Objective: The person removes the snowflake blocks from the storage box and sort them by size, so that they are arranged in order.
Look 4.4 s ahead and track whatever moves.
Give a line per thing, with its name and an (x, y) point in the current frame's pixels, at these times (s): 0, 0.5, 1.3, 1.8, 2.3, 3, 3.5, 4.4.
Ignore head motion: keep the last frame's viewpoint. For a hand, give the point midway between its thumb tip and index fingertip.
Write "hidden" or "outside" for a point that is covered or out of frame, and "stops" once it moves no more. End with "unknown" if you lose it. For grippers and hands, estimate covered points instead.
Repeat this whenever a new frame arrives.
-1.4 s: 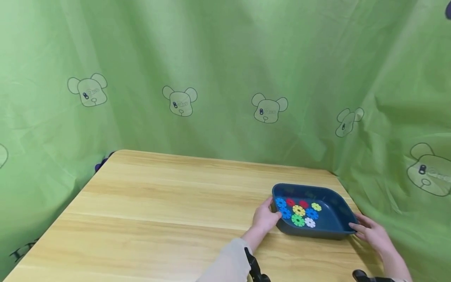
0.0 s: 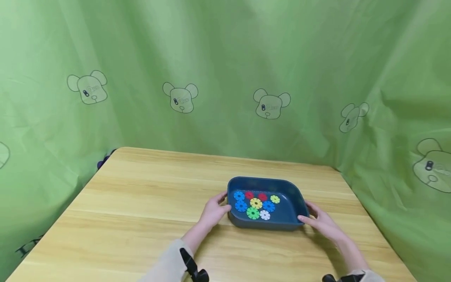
dark blue storage box: (267, 204) (243, 202) (209, 201) (194, 203) stops
large blue snowflake block: (268, 206) (246, 205) (216, 204) (204, 206) stops
large yellow snowflake block: (256, 204) (234, 202) (205, 201) (191, 202) stops
large green snowflake block: (253, 213) (229, 211) (199, 211) (185, 213) stops
large blue snowflake block: (241, 206) (218, 205) (188, 204) (175, 205) stops
left hand: (241, 198) (217, 196) (183, 195) (169, 195) (167, 197) stops
right hand: (311, 206) (286, 204) (254, 202) (242, 204) (244, 202) (226, 187) (213, 196) (214, 204)

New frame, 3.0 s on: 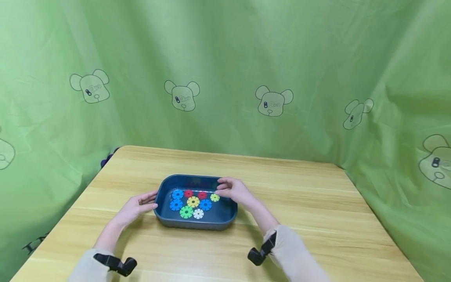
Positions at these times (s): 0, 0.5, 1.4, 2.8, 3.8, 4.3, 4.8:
large blue snowflake block: (206, 204) (206, 204) (204, 204) (238, 186) (253, 205) stops
right hand: (228, 185) (216, 194) (217, 202) (251, 183) (266, 202) stops

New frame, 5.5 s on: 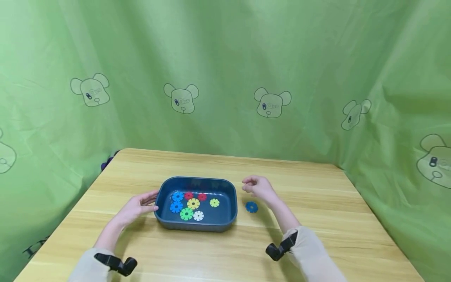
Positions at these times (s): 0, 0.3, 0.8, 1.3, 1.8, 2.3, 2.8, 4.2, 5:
large yellow snowflake block: (193, 204) (193, 204) (193, 204) (193, 204) (193, 204) (194, 204) (200, 196) (261, 200) (265, 207)
right hand: (254, 184) (237, 182) (208, 189) (205, 197) (205, 202) (208, 200) (215, 192) (274, 196) (278, 204)

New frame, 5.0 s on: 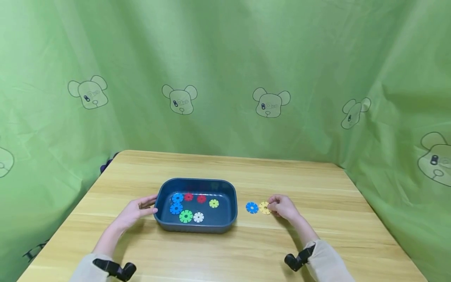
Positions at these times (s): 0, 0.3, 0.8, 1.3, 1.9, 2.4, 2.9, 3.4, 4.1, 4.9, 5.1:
large green snowflake block: (186, 216) (186, 216) (186, 216) (186, 216) (186, 216) (186, 216) (186, 216) (186, 216) (185, 216) (194, 207) (202, 198)
right hand: (278, 204) (278, 205) (278, 205) (278, 204) (266, 185) (238, 179) (208, 190) (196, 203) (196, 214) (207, 202) (215, 195)

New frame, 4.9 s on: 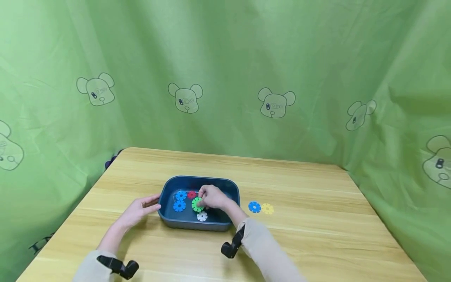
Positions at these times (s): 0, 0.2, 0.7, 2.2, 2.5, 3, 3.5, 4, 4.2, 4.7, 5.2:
large green snowflake block: (198, 204) (206, 196) (243, 189) (281, 209) stops
right hand: (210, 200) (219, 193) (256, 187) (292, 206) (292, 205) (289, 195) (261, 178) (220, 182) (208, 188) (191, 197) (190, 203)

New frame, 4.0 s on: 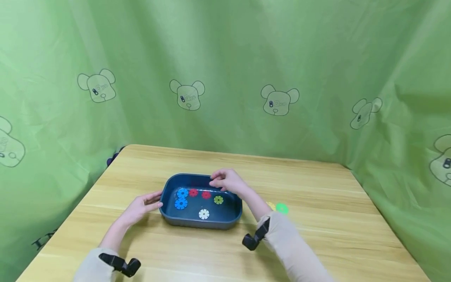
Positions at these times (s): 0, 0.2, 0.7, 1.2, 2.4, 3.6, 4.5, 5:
large blue snowflake block: (181, 203) (181, 203) (181, 203) (180, 203) (196, 193) (283, 193) (296, 208) (295, 209)
right hand: (222, 180) (209, 187) (193, 195) (191, 201) (210, 190) (296, 191) (310, 207) (309, 207)

